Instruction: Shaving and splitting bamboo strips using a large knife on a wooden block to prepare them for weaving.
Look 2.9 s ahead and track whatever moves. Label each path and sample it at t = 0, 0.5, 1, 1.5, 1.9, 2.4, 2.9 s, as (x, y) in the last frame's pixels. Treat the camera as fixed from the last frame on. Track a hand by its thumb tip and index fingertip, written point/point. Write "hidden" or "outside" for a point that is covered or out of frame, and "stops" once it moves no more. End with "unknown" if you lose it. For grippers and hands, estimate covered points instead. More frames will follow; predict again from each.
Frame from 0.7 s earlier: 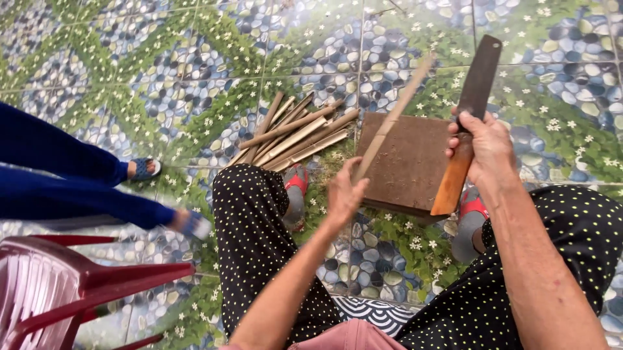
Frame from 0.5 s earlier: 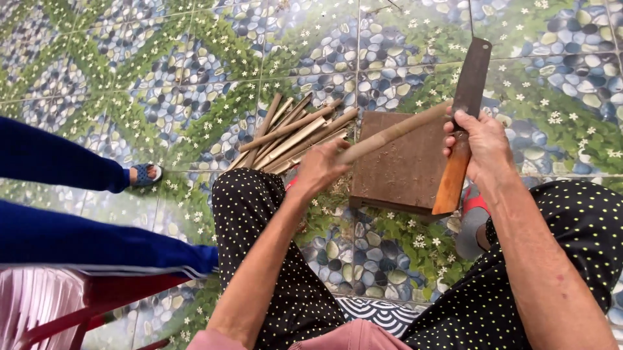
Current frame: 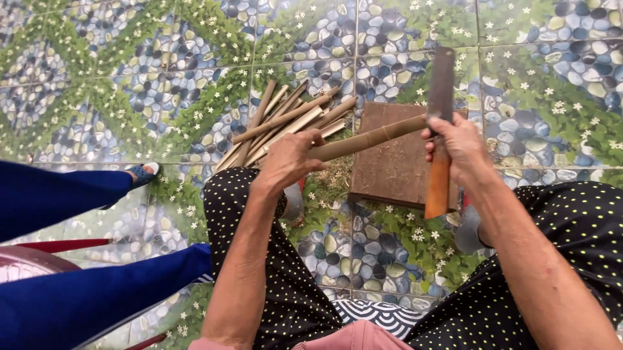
large knife with orange wooden handle: (440, 130) (408, 130) (408, 125) (444, 113) (489, 107) (421, 162) (401, 170)
split bamboo strip: (375, 137) (365, 144) (350, 126) (350, 121) (345, 120) (347, 129) (351, 132)
left hand: (324, 169)/(323, 151) (317, 162)/(316, 153) (307, 118)/(294, 102) (316, 111)/(308, 101) (307, 114)/(301, 99) (327, 129)/(319, 119) (328, 135)/(322, 129)
right hand: (432, 119)/(432, 116) (389, 135)/(395, 129) (389, 128)/(393, 127) (423, 114)/(433, 115) (480, 104)/(481, 101) (421, 145)/(419, 152) (398, 149)/(392, 158)

